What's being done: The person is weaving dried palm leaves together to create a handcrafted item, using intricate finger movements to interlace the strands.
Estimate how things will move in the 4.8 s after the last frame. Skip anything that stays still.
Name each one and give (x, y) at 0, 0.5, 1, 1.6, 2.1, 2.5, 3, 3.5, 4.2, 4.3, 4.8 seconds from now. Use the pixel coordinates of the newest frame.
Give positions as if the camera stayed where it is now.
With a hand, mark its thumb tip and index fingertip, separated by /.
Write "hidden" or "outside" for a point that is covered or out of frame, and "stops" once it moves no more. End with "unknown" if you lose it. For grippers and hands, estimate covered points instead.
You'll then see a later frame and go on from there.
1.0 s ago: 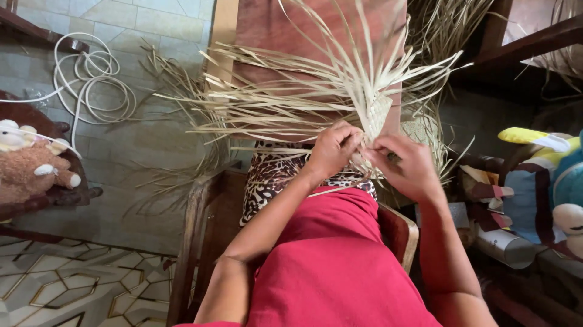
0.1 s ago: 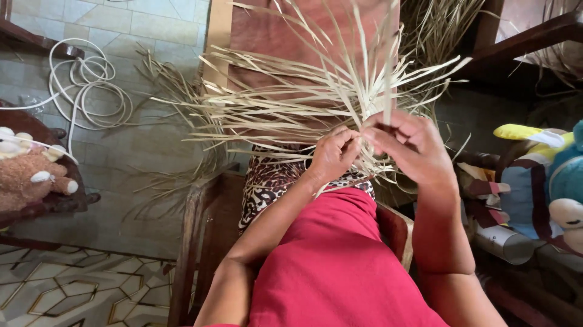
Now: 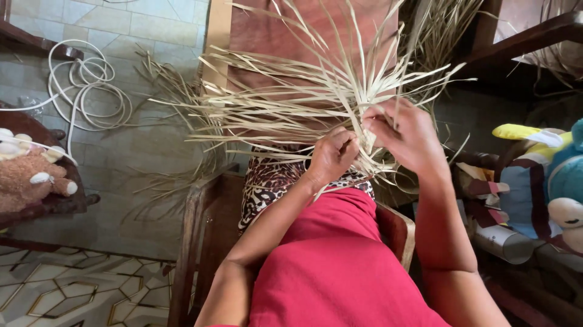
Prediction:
woven palm leaf piece with loose strands: (366, 125) (365, 119) (359, 118) (357, 113) (358, 113) (360, 120) (359, 120) (363, 122) (370, 122) (366, 119) (359, 127)
left hand: (359, 139)/(359, 142) (351, 134)/(355, 138) (347, 133)/(343, 143) (343, 132)/(342, 129) (340, 129)/(338, 127) (348, 134)/(344, 139) (343, 143)/(338, 148) (344, 143)/(348, 148) (354, 143)/(357, 148) stops
right hand: (368, 127)/(367, 123) (366, 138)/(373, 139) (540, 142)/(532, 132) (346, 127)/(343, 125) (375, 127)/(381, 128) (350, 155)/(371, 160) (351, 137)/(350, 125) (359, 153)/(352, 151) (363, 143)/(362, 149) (356, 130)/(356, 139) (366, 124)/(362, 122)

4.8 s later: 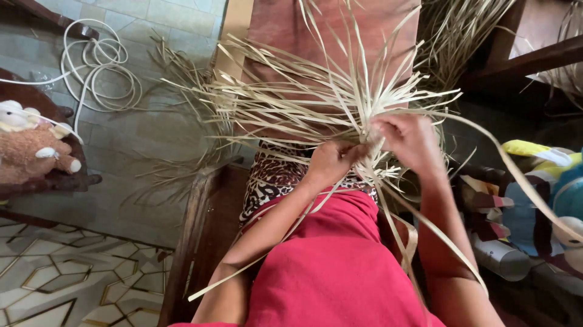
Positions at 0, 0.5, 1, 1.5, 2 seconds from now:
left hand: (364, 147)/(363, 150) (360, 143)/(358, 135) (359, 144)/(354, 136) (359, 141)/(354, 133) (356, 133)/(361, 134)
right hand: (378, 126)/(373, 124) (360, 129)/(354, 131) (356, 130)/(351, 129) (355, 134)/(350, 133) (367, 129)/(363, 130)

